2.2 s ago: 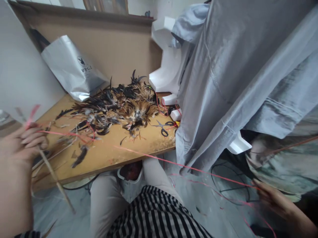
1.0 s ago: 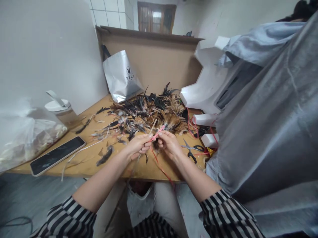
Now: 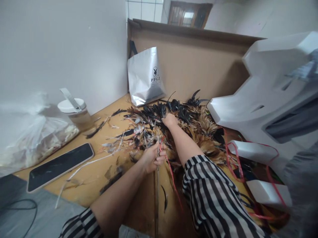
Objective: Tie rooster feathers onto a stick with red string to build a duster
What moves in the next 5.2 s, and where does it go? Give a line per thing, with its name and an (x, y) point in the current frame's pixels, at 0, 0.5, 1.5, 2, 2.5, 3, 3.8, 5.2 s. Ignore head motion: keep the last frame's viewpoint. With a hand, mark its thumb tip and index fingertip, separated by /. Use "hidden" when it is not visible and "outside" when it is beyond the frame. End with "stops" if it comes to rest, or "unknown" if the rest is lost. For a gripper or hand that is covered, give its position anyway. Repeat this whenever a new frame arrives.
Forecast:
thin wooden stick: (157, 188) (153, 189) (154, 178) (149, 189) (151, 194) (149, 198) (145, 198) (153, 197)
long red string: (172, 177) (170, 176) (169, 169) (179, 202) (181, 208) (180, 209) (175, 196) hidden
bunch of black rooster feathers: (160, 111) (152, 106) (186, 110) (194, 110) (194, 125) (191, 126) (185, 122) (178, 121)
left hand: (160, 142)/(164, 148) (159, 142)/(163, 147) (160, 142)/(163, 141) (166, 145)/(169, 142) (173, 154)/(176, 150) (170, 145)/(172, 151) (163, 140)/(163, 146) (166, 143)/(166, 144)
right hand: (163, 119)/(166, 118) (159, 116)/(159, 115) (189, 122)/(192, 121) (180, 123)/(185, 129) (179, 138)/(182, 143) (175, 138)/(178, 146) (184, 134)/(182, 143) (169, 138)/(172, 149)

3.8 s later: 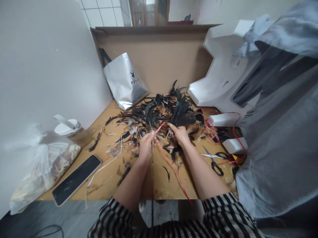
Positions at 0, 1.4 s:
thin wooden stick: (152, 177) (158, 175)
right hand: (170, 123)/(170, 130) (159, 130)/(164, 137)

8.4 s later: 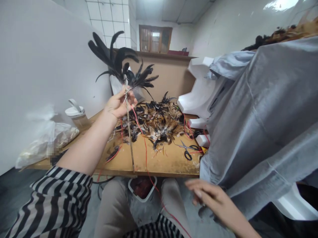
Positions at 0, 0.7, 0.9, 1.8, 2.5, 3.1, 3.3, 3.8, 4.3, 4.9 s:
thin wooden stick: (130, 132) (113, 132) (121, 134) (141, 151) (143, 154) (145, 154) (145, 154) (151, 155) (155, 155) (156, 156)
long red string: (147, 162) (155, 133) (164, 136) (154, 153) (158, 155) (161, 156) stops
bunch of black rooster feathers: (122, 66) (105, 78) (115, 85) (145, 108) (150, 111) (154, 112) (154, 112) (154, 111) (148, 110) (150, 111)
left hand: (126, 88)/(128, 88) (107, 95)/(110, 95) (117, 99)/(119, 100) (144, 120)/(145, 120) (150, 125)/(151, 124) (152, 125)/(154, 126) (153, 126)/(154, 128) (152, 126)/(153, 127) (148, 124)/(149, 124) (150, 125)/(151, 126)
right hand: (196, 190)/(190, 190) (189, 152)/(190, 156) unknown

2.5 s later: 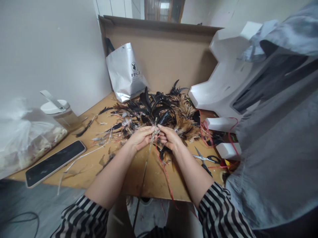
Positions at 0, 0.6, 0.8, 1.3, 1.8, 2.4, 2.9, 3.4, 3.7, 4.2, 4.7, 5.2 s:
thin wooden stick: (145, 173) (147, 173) (148, 173) (156, 174) (162, 173) (163, 175) (160, 175) (159, 177) (156, 177) (156, 177) (153, 177) (151, 178)
long red string: (166, 177) (171, 178) (171, 178) (171, 178) (169, 179) (170, 179) (171, 178) (173, 179) stops
bunch of black rooster feathers: (155, 110) (161, 111) (161, 111) (162, 110) (152, 108) (156, 109) (160, 109) (162, 111) (163, 111) (161, 110) (163, 112) (165, 113)
left hand: (155, 130)/(157, 129) (158, 130)/(161, 131) (160, 131)/(161, 132) (158, 131)/(159, 132) (152, 127)/(154, 127) (155, 129)/(157, 130) (159, 131)/(160, 133) (162, 133)/(164, 136) (163, 132)/(164, 138) (161, 131)/(164, 135) (163, 133)/(163, 139) (163, 136)/(161, 143)
right hand: (158, 125)/(161, 131) (163, 124)/(171, 129) (161, 125)/(167, 130) (160, 125)/(165, 130) (152, 138)/(155, 137) (155, 133)/(160, 134) (162, 128)/(165, 131) (160, 130)/(167, 134) (160, 131)/(169, 133) (162, 130)/(171, 133) (160, 131)/(163, 135) (159, 131)/(164, 135)

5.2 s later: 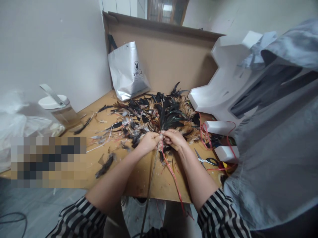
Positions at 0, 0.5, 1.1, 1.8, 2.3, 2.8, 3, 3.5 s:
thin wooden stick: (152, 178) (143, 173) (143, 175) (137, 168) (137, 158) (137, 158) (137, 160) (138, 176)
long red string: (175, 180) (176, 179) (178, 178) (185, 170) (172, 126) (172, 138) (172, 147) (169, 166)
bunch of black rooster feathers: (168, 114) (178, 116) (179, 116) (136, 103) (136, 102) (136, 101) (136, 100) (158, 105)
left hand: (165, 137)/(162, 143) (161, 132)/(168, 135) (165, 136)/(169, 137) (139, 121)/(140, 120) (139, 119)/(141, 119) (139, 119)/(141, 119) (141, 119)/(143, 120) (156, 127)/(159, 129)
right hand: (161, 132)/(165, 136) (167, 131)/(165, 132) (167, 132)/(167, 136) (178, 111)/(173, 112) (167, 109)/(170, 111) unknown

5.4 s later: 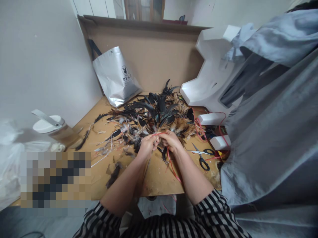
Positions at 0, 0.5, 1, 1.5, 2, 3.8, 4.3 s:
thin wooden stick: (145, 175) (145, 176) (144, 176) (143, 175) (149, 179) (145, 188) (150, 181)
long red string: (171, 168) (173, 168) (173, 169) (176, 168) (174, 165) (184, 171) (184, 169)
bunch of black rooster feathers: (157, 114) (161, 115) (158, 113) (154, 110) (166, 116) (181, 119) (175, 118)
right hand: (158, 134)/(159, 136) (159, 135)/(158, 136) (159, 135)/(157, 136) (165, 130)/(163, 130) (181, 117)/(168, 126) unknown

